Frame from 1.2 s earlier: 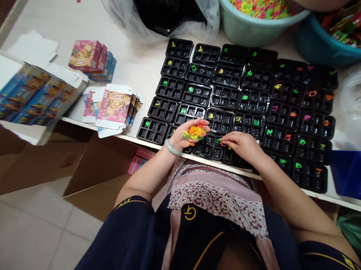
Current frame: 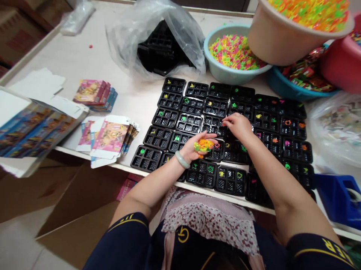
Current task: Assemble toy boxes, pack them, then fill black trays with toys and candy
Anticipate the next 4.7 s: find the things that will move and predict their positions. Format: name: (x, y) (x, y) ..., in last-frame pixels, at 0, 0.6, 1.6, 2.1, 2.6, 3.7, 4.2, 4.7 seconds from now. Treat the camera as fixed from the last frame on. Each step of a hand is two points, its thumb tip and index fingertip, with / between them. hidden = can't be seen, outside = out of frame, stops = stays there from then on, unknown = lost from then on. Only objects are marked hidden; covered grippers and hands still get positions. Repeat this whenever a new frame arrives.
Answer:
handful of neon plastic toy rings: (204, 146) (215, 136) (188, 138) (176, 149) (169, 154) (161, 159) (157, 163) (144, 162)
left hand: (206, 132)/(216, 136) (220, 125)/(225, 129) (190, 126)/(197, 129) (176, 137)/(183, 141) (168, 143)/(175, 145) (158, 149)/(163, 150) (154, 150)/(159, 153) (139, 151)/(145, 153)
right hand: (224, 122)/(222, 124) (222, 132)/(220, 129) (210, 152)/(210, 154) (201, 145)/(201, 148) (178, 156)/(180, 153) (182, 164)/(184, 162) (164, 164)/(162, 165) (161, 159)/(160, 161)

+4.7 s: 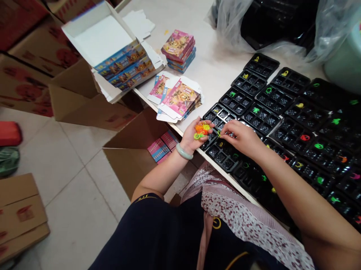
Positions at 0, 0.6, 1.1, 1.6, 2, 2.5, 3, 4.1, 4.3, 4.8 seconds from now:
handful of neon plastic toy rings: (202, 130) (199, 127) (200, 126) (212, 121) (222, 116) (226, 115) (219, 113) (238, 91) (240, 87) (243, 81)
left hand: (200, 118)/(209, 123) (200, 114)/(208, 118) (201, 112)/(208, 119) (212, 109)/(217, 115) (225, 104)/(226, 111) (233, 105)/(228, 106) (226, 105)/(222, 102) (241, 72)/(243, 82) (239, 72)/(244, 78) (246, 61)/(250, 70)
right hand: (221, 136)/(219, 138) (217, 135)/(214, 137) (213, 135)/(212, 137) (211, 129)/(207, 130) (228, 109)/(229, 111) (234, 104)/(234, 107) (233, 116)/(228, 117) (253, 83)/(256, 81) (257, 80)/(256, 77) (247, 82)/(244, 84)

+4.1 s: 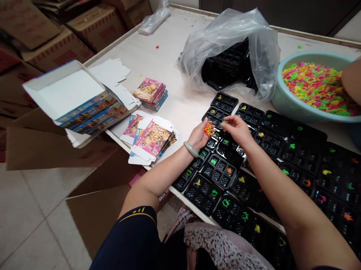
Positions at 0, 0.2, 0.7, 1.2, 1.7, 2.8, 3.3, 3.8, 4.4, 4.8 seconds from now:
handful of neon plastic toy rings: (209, 130) (210, 127) (213, 121) (213, 118) (213, 119) (232, 130) (234, 137) (230, 141) (247, 157) (270, 150)
left hand: (208, 116)/(212, 123) (207, 114)/(212, 119) (211, 106)/(216, 113) (212, 107)/(217, 112) (213, 111)/(220, 114) (236, 123)/(241, 125) (238, 125)/(243, 135) (237, 134)/(239, 137) (261, 154)/(254, 152) (280, 145)/(276, 144)
right hand: (220, 124)/(223, 121) (225, 117)/(224, 115) (215, 123)/(213, 125) (236, 97)/(236, 98) (257, 106)/(256, 106) (253, 125)/(252, 127) (237, 136)/(236, 136) (243, 145)/(241, 146) (249, 154)/(249, 154) (285, 141)/(282, 141)

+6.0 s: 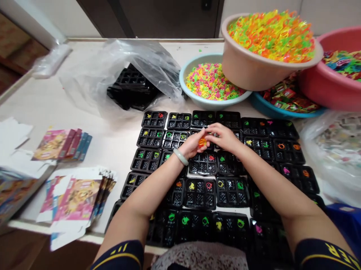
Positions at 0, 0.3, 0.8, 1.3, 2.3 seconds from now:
handful of neon plastic toy rings: (202, 142) (216, 142) (220, 140) (226, 141) (226, 144)
left hand: (207, 128)/(212, 138) (219, 126)/(225, 137) (222, 124)/(228, 134) (230, 135)/(230, 137) (230, 137)/(230, 141)
right hand: (207, 134)/(204, 131) (229, 125)/(227, 125) (224, 132)/(222, 130) (238, 130)/(237, 128) (231, 138)/(228, 138)

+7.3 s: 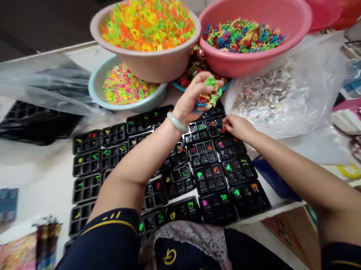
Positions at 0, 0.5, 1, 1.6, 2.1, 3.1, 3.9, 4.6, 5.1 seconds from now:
handful of multicolored plastic toys: (209, 94) (197, 137) (188, 158) (219, 187) (233, 198) (213, 215) (201, 217) (202, 208) (201, 200)
small green plastic toy: hidden hidden hidden hidden (240, 192) (228, 206) (210, 198) (216, 192) (213, 193)
left hand: (214, 88)/(216, 77) (197, 136)/(200, 126) (188, 157)/(191, 144) (222, 186)/(223, 171) (240, 194)/(235, 180) (217, 215)/(221, 199) (215, 220)/(213, 207) (214, 198)/(212, 196) (209, 195)/(208, 195)
right hand: (226, 125)/(222, 124) (228, 125)/(225, 123) (239, 150)/(235, 151) (233, 202)/(231, 192) (243, 209)/(245, 197) (229, 216)/(231, 208) (210, 204)/(209, 201) (215, 198)/(215, 189) (216, 204)/(210, 200)

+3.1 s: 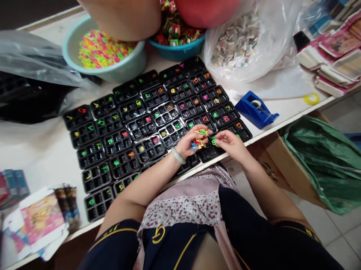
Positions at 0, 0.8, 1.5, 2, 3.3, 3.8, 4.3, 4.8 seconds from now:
handful of multicolored plastic toys: (200, 141) (191, 148) (191, 143) (190, 138) (174, 129) (174, 112) (164, 104) (164, 106)
small green plastic toy: (214, 141) (198, 138) (202, 132) (199, 132) hidden (198, 132) stops
left hand: (202, 138)/(205, 130) (201, 145)/(200, 140) (200, 132)/(198, 131) (196, 132)/(195, 132) (178, 118)/(183, 115) (177, 99)/(183, 95) (165, 92)/(170, 91) (167, 94)/(170, 95)
right hand: (213, 142)/(215, 140) (197, 136)/(196, 137) (200, 130)/(200, 127) (200, 132)/(195, 130) (178, 122)/(171, 118) (177, 101)/(178, 102) (179, 93)/(179, 94) (167, 92)/(166, 95)

